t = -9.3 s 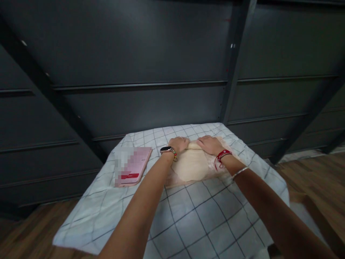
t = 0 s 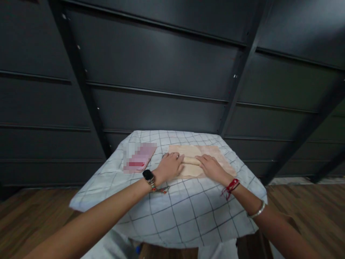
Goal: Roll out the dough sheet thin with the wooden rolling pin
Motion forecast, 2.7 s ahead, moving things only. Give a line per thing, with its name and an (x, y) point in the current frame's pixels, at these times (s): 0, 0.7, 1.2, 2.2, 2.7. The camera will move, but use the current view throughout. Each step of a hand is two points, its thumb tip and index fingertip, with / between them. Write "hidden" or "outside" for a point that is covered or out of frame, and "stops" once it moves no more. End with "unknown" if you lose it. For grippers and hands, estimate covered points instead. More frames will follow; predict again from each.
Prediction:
wooden rolling pin: (191, 160) (186, 151) (186, 151) (180, 157) (174, 154)
left hand: (183, 166)/(183, 159) (178, 143)/(177, 145) (178, 145)/(177, 147) (174, 159)/(170, 154) (165, 153)/(164, 156)
right hand: (200, 166)/(194, 159) (187, 142)/(188, 142) (188, 145)/(188, 145) (179, 149)/(176, 147) (170, 139)/(167, 138)

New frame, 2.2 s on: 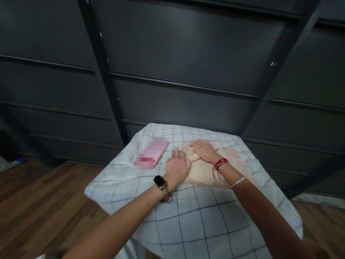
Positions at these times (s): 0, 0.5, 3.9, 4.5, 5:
wooden rolling pin: (193, 158) (187, 152) (192, 151) (196, 155) (188, 148)
left hand: (187, 159)/(182, 153) (177, 151)/(176, 153) (188, 151)/(182, 152) (193, 160)/(186, 153) (181, 145)/(178, 149)
right hand: (193, 148)/(189, 145) (183, 136)/(180, 134) (191, 147)/(190, 144) (201, 147)/(195, 149) (191, 139)/(188, 138)

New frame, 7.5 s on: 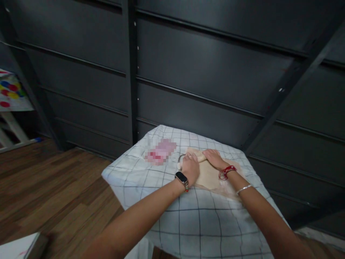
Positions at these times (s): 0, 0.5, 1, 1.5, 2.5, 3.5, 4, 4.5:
wooden rolling pin: (201, 158) (194, 151) (196, 152) (203, 158) (196, 151) (194, 151) (198, 153) (206, 161)
left hand: (196, 163)/(193, 153) (190, 148)/(186, 148) (190, 152)/(189, 152) (197, 167)/(196, 157) (192, 150)/(188, 148) (196, 154)/(187, 146) (199, 159)/(194, 149) (195, 166)/(201, 156)
right hand: (205, 154)/(203, 156) (196, 146)/(194, 147) (199, 149)/(196, 148) (208, 156)/(204, 156) (201, 147)/(199, 149) (198, 146)/(197, 148) (201, 149)/(201, 151) (212, 163)/(208, 157)

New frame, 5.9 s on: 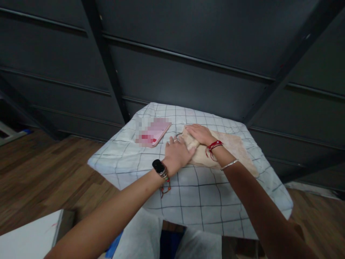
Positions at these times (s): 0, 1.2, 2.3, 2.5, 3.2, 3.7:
wooden rolling pin: (193, 145) (190, 142) (186, 141) stops
left hand: (194, 147)/(181, 138) (192, 143)/(181, 144) (186, 141)/(177, 146) (184, 140)/(177, 145) (187, 152)/(180, 140) (187, 152)/(180, 140)
right hand: (187, 131)/(184, 130) (181, 127)/(179, 129) (175, 125)/(175, 127) (174, 124)/(174, 127) (181, 129)/(176, 131) (179, 128)/(174, 129)

